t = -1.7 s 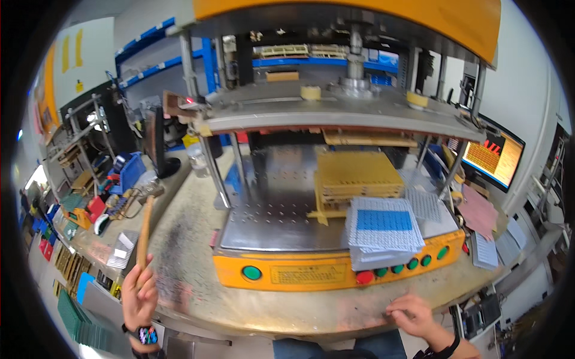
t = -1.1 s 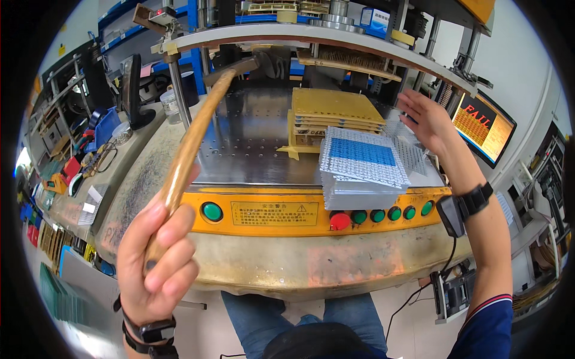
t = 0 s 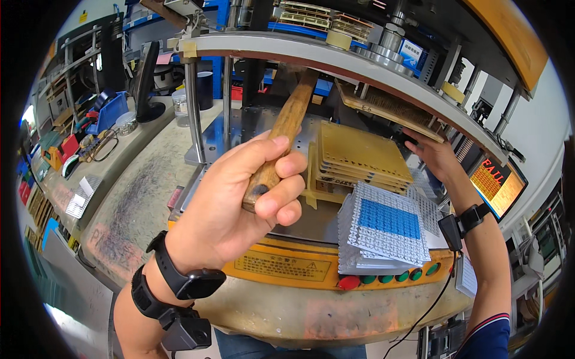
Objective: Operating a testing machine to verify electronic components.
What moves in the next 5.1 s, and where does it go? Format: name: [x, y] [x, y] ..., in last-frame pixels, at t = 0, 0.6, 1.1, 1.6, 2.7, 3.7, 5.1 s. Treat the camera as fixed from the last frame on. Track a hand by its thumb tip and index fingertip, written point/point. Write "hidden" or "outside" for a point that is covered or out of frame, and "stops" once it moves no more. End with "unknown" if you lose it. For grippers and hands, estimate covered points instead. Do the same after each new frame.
wooden-handled hammer: [287, 121] [263, 114] [253, 150] [254, 161] [272, 165] [276, 120] [285, 119]
left hand: [277, 136]/[305, 131] [249, 127]/[286, 120] [186, 213]/[239, 189] [179, 250]/[247, 201] [215, 236]/[269, 191] [260, 138]/[296, 128] [284, 127]/[315, 125]
right hand: [420, 135]/[420, 117] [423, 131]/[421, 115] [441, 147]/[437, 130] [449, 147]/[446, 127] [450, 146]/[443, 126] [428, 117]/[419, 113] [426, 118]/[417, 113]

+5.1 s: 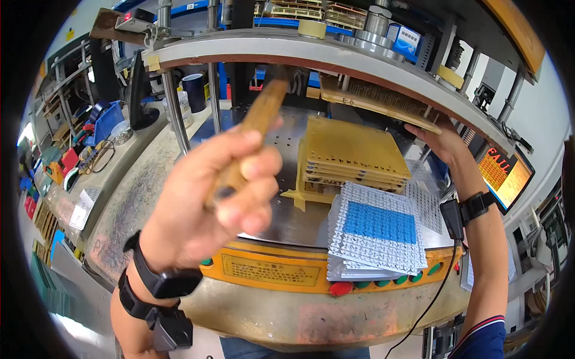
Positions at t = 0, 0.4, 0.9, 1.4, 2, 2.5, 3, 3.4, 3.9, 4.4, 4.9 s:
wooden-handled hammer: [260, 118] [268, 124] [227, 140] [195, 164] [215, 138] [100, 236] [135, 198] stops
white perforated circuit board panel: [380, 226] [380, 226] [380, 226] [380, 226] [374, 225] [394, 220] [381, 260] [313, 304] [369, 292] [373, 279] [378, 271]
strip of blue translucent tape: [380, 223] [380, 223] [380, 223] [380, 223] [378, 223] [397, 221] [392, 262] [325, 309] [386, 298] [404, 299] [413, 298]
left hand: [246, 131]/[286, 124] [247, 140]/[272, 134] [187, 188]/[225, 169] [169, 190]/[188, 187] [203, 149]/[208, 154] [91, 286]/[106, 273] [120, 201]/[118, 191] [285, 353]/[291, 300] [330, 343]/[330, 314] [348, 343]/[347, 315] [356, 342]/[350, 320]
right hand: [423, 105]/[414, 100] [423, 105]/[415, 100] [424, 110]/[416, 101] [430, 193]/[428, 189] [397, 275]/[394, 247] [437, 249]/[431, 235] [417, 302]/[417, 288] [368, 345]/[358, 341] [356, 349]/[364, 335] [364, 338]/[382, 327] [374, 336]/[390, 331]

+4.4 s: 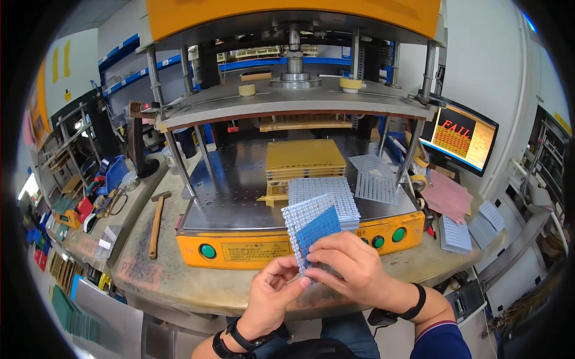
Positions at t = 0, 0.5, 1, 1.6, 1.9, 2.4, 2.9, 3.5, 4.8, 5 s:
white perforated circuit board panel: [313, 232] [313, 225] [314, 223] [315, 225] [304, 216] [263, 217] [252, 235] [273, 245] [303, 149] [304, 149]
strip of blue translucent tape: [318, 229] [318, 225] [320, 223] [317, 218] [326, 196] [460, 84] outside outside stops
left hand: [307, 282]/[302, 261] [312, 281]/[303, 263] [315, 281]/[308, 261] [289, 257]/[290, 241] [289, 233]/[303, 229] [235, 233]/[247, 234] [222, 253]/[237, 252] [254, 274]/[273, 259] [260, 309]/[257, 297] [261, 308]/[257, 296]
right hand: [313, 273]/[317, 257] [318, 269]/[324, 260] [323, 265]/[327, 256] [336, 212]/[327, 217] [349, 188]/[340, 193] [478, 92]/[467, 85] outside [324, 287]/[301, 264] [318, 161]/[311, 155] [319, 162]/[312, 156]

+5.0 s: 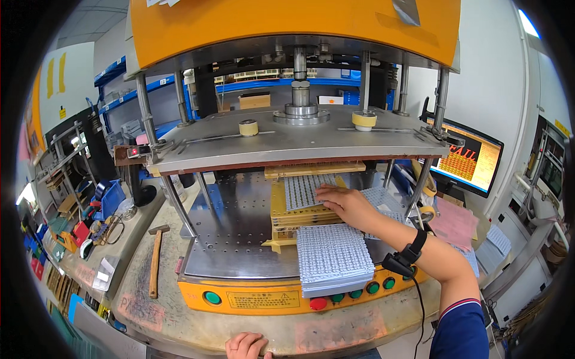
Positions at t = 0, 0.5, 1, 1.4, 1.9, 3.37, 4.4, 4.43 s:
white perforated circuit board panel: [311, 191] [308, 196] [317, 201] [317, 201] hidden hidden hidden hidden
left hand: [269, 351]/[265, 341] [269, 353]/[264, 344] [239, 328]/[228, 316] [237, 323]/[228, 318] [232, 322]/[221, 320] [229, 323]/[224, 331] [236, 326]/[230, 337] [236, 326]/[230, 337]
right hand: [327, 204]/[319, 197] [332, 206]/[327, 196] [337, 350]/[333, 347] [322, 348]/[317, 344] [320, 347]/[316, 344] [319, 346]/[315, 344] [324, 346]/[321, 345] [324, 346]/[322, 345]

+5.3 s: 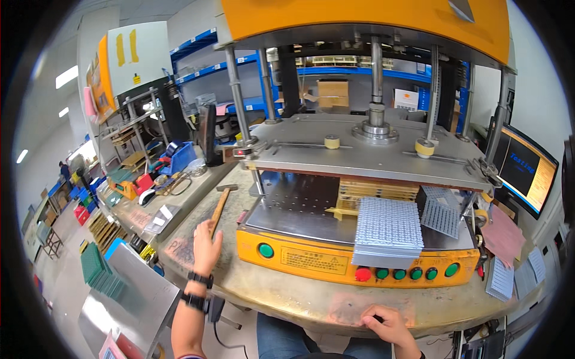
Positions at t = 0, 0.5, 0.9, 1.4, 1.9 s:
left hand: [222, 233]/[215, 227] [215, 223]/[216, 228] [201, 239]/[202, 248] [205, 241]/[207, 243] [204, 248]/[198, 240]
right hand: [364, 320]/[363, 321] [365, 318]/[364, 319] [357, 319]/[358, 320] [356, 319]/[356, 319] [352, 320]/[353, 319]

